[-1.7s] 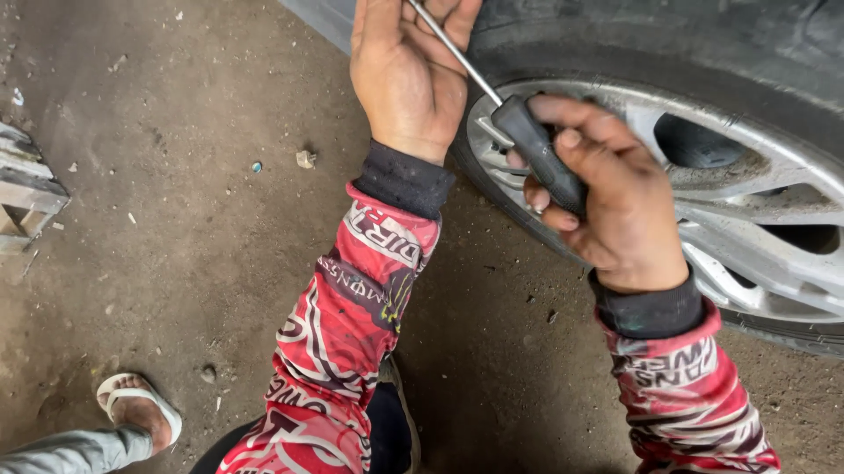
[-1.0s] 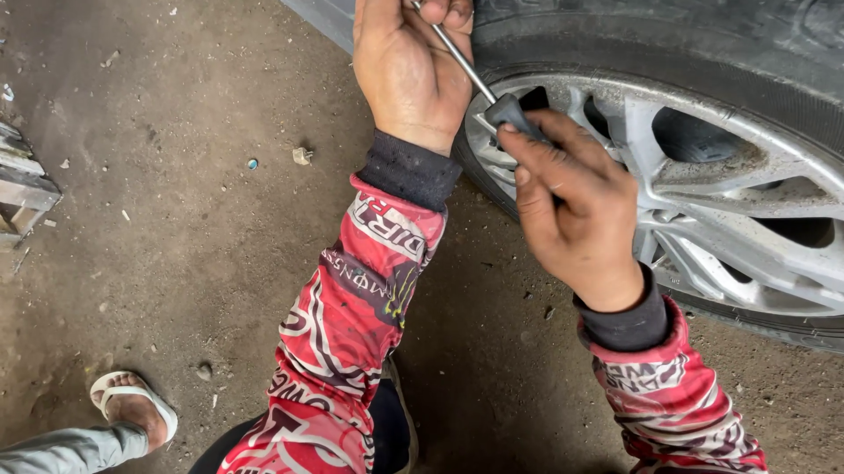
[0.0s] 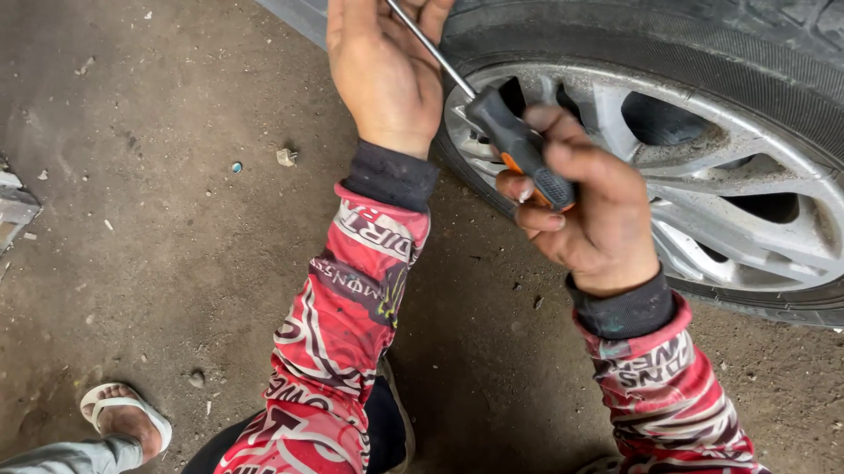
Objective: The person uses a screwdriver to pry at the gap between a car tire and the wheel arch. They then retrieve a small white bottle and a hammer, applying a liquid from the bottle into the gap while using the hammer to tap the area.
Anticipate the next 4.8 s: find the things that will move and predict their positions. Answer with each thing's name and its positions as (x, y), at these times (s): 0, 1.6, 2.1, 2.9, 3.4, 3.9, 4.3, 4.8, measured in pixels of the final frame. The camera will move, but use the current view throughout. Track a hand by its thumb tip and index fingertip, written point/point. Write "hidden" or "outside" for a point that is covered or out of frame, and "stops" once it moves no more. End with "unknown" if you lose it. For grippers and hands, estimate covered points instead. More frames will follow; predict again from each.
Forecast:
black and orange screwdriver: (483, 107) (464, 117) (472, 107) (464, 106) (467, 111) (475, 114) (506, 101) (403, 17)
left hand: outside outside/(353, 2) unknown
right hand: (546, 165)/(540, 122) (513, 151)/(496, 117) (487, 156)/(490, 119) (487, 151)/(486, 107) (497, 159)/(508, 129) (520, 143)/(504, 112) (506, 157)/(499, 107) outside

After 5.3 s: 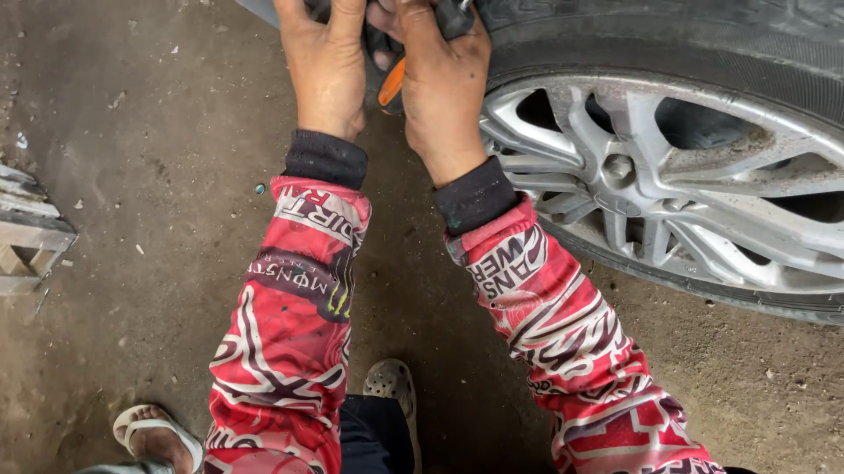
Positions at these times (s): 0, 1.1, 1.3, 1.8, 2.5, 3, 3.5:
black and orange screwdriver: (452, 17) (437, 14) (416, 4) (443, 16) (438, 9) (423, 22) (418, 35)
right hand: outside outside/(385, 12) outside outside outside outside/(376, 13) (389, 4)/(382, 23)

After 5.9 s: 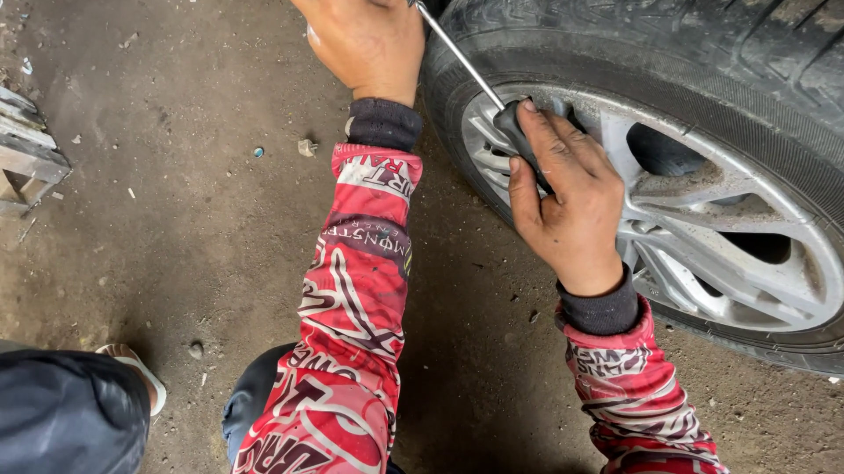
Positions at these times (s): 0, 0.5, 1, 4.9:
black and orange screwdriver: (509, 117) (508, 114) (517, 103) (466, 147)
right hand: (518, 156)/(525, 106) (521, 152)/(521, 106) (538, 135)/(526, 109) (523, 142)/(502, 119)

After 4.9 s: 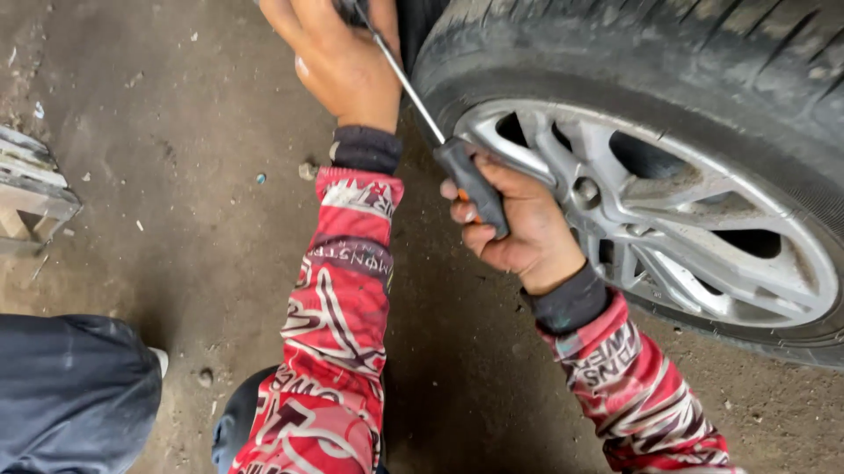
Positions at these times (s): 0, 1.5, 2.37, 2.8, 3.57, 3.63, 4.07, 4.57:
black and orange screwdriver: (450, 153) (467, 132) (459, 132) (487, 110) (471, 117) (474, 117) (467, 113) (471, 106)
left hand: (351, 10)/outside (359, 12)/(330, 7) (323, 15)/(324, 53) (343, 22)/(343, 53) unknown
right hand: (504, 145)/(483, 124) (513, 152)/(492, 136) (494, 174)/(483, 133) (498, 152)/(501, 133) (526, 136)/(486, 142) (531, 145)/(505, 135) (499, 167)/(522, 146) (492, 173)/(527, 149)

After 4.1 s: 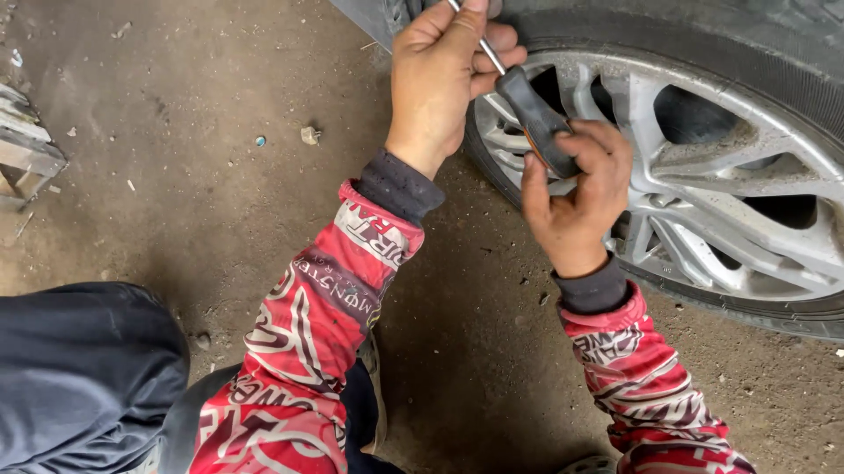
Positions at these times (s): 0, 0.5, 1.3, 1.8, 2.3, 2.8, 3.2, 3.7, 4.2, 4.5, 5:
black and orange screwdriver: (510, 83) (516, 76) (519, 77) (507, 79) (501, 96) (507, 91) (510, 86) (516, 82) (505, 85) (512, 76) (519, 69)
right hand: (542, 143)/(569, 121) (542, 147)/(576, 124) (581, 134)/(566, 114) (561, 124)/(532, 121) (561, 124)/(528, 137) (592, 137)/(546, 126) (599, 146)/(567, 122) (563, 144)/(581, 116) (527, 163)/(572, 128) (581, 125)/(546, 127) (577, 127)/(557, 126)

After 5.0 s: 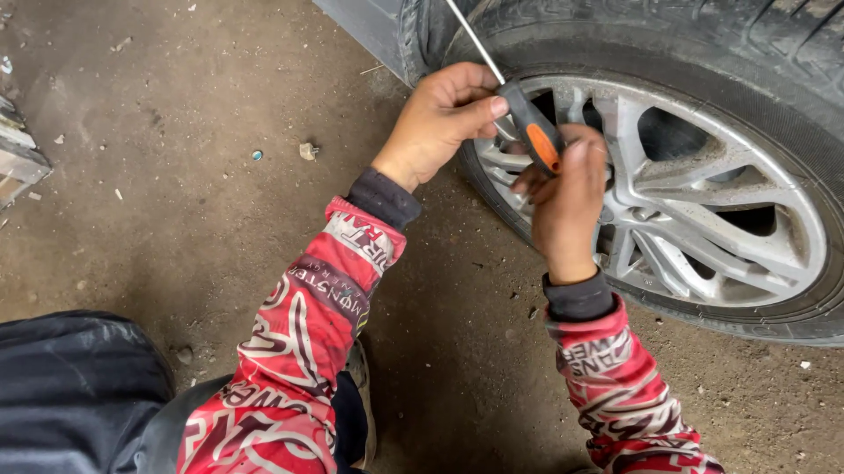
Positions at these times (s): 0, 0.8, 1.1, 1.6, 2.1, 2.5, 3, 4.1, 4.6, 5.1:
black and orange screwdriver: (509, 92) (492, 103) (486, 103) (482, 103) (491, 103) (469, 97) (494, 104) (493, 96) stops
left hand: (500, 105)/(509, 84) (514, 103)/(518, 77) (505, 99)/(495, 99) (487, 104)/(482, 96) (509, 111)/(503, 94) (466, 76)/(466, 81) (499, 97)/(493, 66) (511, 97)/(496, 100) (514, 96)/(508, 96) (518, 97)/(500, 102)
right hand: (560, 144)/(542, 144) (554, 146)/(534, 139) (519, 164)/(540, 146) (524, 158)/(540, 143) (536, 157)/(539, 148) (496, 178)/(523, 144) (502, 167)/(530, 135) (507, 174)/(543, 137) (527, 157)/(546, 133) (519, 163)/(542, 137)

